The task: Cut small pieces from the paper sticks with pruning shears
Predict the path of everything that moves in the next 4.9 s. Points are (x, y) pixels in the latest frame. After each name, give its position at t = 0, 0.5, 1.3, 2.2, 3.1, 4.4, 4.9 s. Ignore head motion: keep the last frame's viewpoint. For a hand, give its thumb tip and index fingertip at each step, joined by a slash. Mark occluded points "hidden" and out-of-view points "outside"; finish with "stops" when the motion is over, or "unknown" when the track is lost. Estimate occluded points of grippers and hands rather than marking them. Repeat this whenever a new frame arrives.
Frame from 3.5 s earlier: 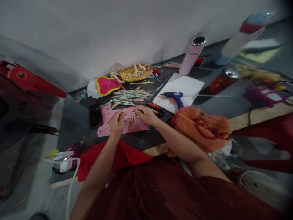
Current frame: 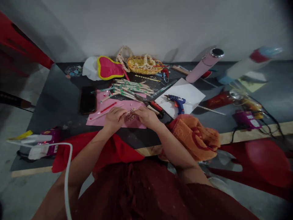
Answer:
short pale paper stick: hidden hidden (124, 114) (122, 113) (124, 113) (118, 107) (117, 107)
left hand: (126, 114)/(128, 113) (122, 112)/(123, 110) (131, 115)/(130, 116) (130, 114)/(127, 116) (128, 115)/(127, 116) (120, 109)/(120, 107) (120, 109)/(119, 107)
right hand: (139, 114)/(133, 113) (137, 113)/(134, 112) (133, 114)/(129, 111) (132, 116)/(129, 112) (140, 110)/(136, 108) (143, 109)/(139, 107) (140, 110)/(138, 110)

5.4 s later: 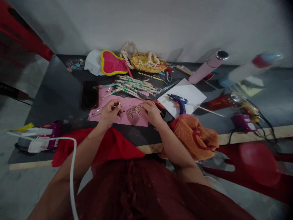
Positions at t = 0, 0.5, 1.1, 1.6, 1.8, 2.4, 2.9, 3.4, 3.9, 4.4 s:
short pale paper stick: (119, 103) (118, 102) (112, 98) (114, 100) (115, 101) (129, 106) (132, 108) (133, 110) stops
left hand: (122, 105)/(121, 103) (121, 104)/(120, 102) (114, 101)/(113, 98) (116, 103)/(116, 99) (117, 103)/(117, 100) (131, 108)/(130, 106) (133, 110)/(134, 109) (133, 111)/(134, 112) stops
right hand: (142, 107)/(138, 106) (139, 111)/(137, 112) (140, 110)/(138, 111) (138, 105)/(133, 101) (135, 103)/(133, 103) (135, 109)/(133, 107) (137, 110)/(134, 102) (136, 111)/(134, 103) (136, 111)/(133, 110) (136, 113)/(134, 113)

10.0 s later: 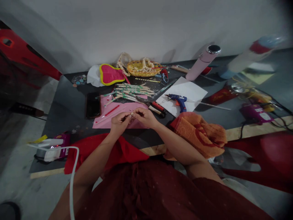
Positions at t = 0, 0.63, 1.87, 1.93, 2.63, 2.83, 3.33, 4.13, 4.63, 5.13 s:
pruning shears with red and black handles: (153, 107) (153, 107) (153, 107) (153, 107) (150, 105) (149, 105) (153, 106) (154, 105) (142, 105) (139, 109)
short pale paper stick: (132, 114) (132, 114) (132, 114) (132, 114) (129, 114) (129, 115) (128, 115) (126, 112) (117, 105) (123, 109)
left hand: (131, 117)/(132, 115) (131, 117)/(133, 115) (132, 117)/(133, 115) (132, 117)/(133, 115) (130, 116)/(131, 114) (130, 116)/(132, 114) (129, 116)/(131, 113) (127, 113)/(129, 111) (118, 107)/(120, 105) (124, 110)/(126, 109)
right hand: (133, 115)/(133, 116) (133, 115)/(133, 116) (133, 116)/(133, 116) (133, 116)/(133, 116) (149, 104)/(149, 105) (149, 104)/(148, 105) (148, 107)/(150, 107) (149, 104)/(148, 97) (148, 114)/(141, 108) (146, 116)/(139, 110)

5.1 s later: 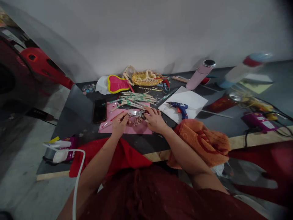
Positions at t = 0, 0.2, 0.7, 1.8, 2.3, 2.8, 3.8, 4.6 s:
left hand: (129, 115)/(130, 114) (130, 116)/(132, 116) (131, 117)/(132, 119) (133, 119)/(132, 122) (133, 120)/(133, 123) (132, 121)/(130, 124) (132, 121)/(133, 125) (133, 120)/(134, 126)
right hand: (149, 122)/(143, 116) (148, 122)/(142, 117) (146, 122)/(142, 117) (146, 121)/(143, 110) (146, 123)/(141, 110) (145, 123)/(142, 113) (147, 122)/(143, 109) (147, 122)/(143, 109)

